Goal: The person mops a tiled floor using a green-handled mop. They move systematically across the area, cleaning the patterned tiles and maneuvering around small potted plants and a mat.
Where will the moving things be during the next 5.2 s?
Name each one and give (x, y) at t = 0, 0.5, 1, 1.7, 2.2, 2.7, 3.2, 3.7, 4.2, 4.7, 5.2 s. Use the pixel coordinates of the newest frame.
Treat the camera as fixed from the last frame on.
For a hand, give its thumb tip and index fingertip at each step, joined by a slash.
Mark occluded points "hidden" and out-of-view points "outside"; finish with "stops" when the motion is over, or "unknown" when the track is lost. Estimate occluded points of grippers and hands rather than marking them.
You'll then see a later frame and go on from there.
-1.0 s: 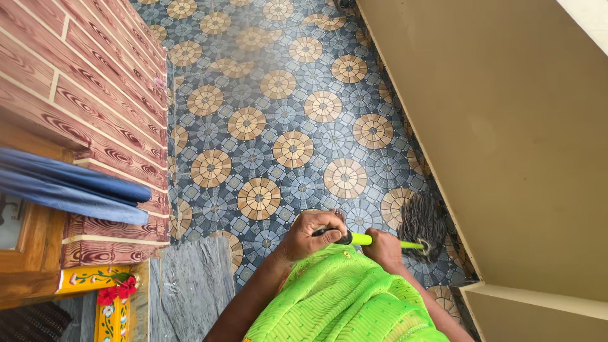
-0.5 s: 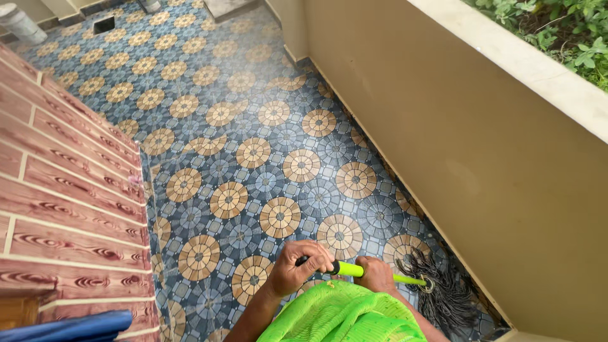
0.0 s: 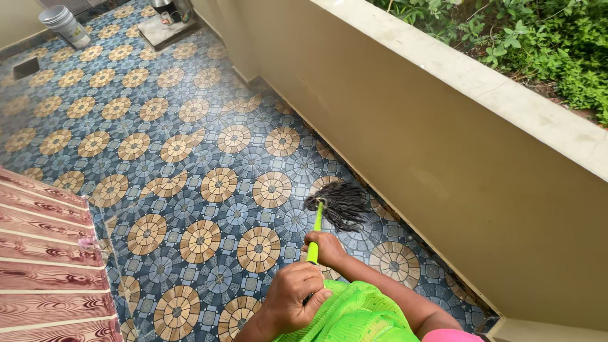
green-handled string mop: (317, 226) (310, 200) (349, 229) outside (364, 265) (389, 257) outside outside outside outside outside
left hand: (330, 291)/(320, 291) (330, 241)/(321, 239) (295, 178)/(293, 184) (335, 251)/(328, 258) (300, 227)/(299, 227) (330, 309)/(334, 296) outside outside outside outside outside
right hand: (303, 248)/(309, 245) (306, 222)/(310, 223) (320, 228)/(329, 226) (338, 309)/(345, 311) (345, 258)/(350, 261) (357, 262)/(361, 262) outside outside outside outside outside

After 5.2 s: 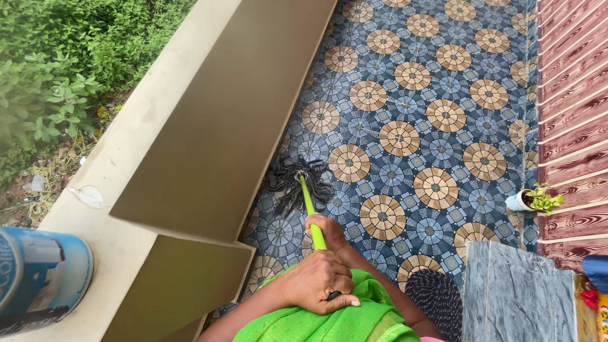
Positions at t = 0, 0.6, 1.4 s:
green-handled string mop: (310, 207) (421, 184) (428, 121)
left hand: (358, 307)/(339, 294) (413, 233)/(400, 229) (412, 98)/(402, 104)
right hand: (307, 231)/(309, 226) (396, 203)/(401, 202) (404, 144)/(409, 143)

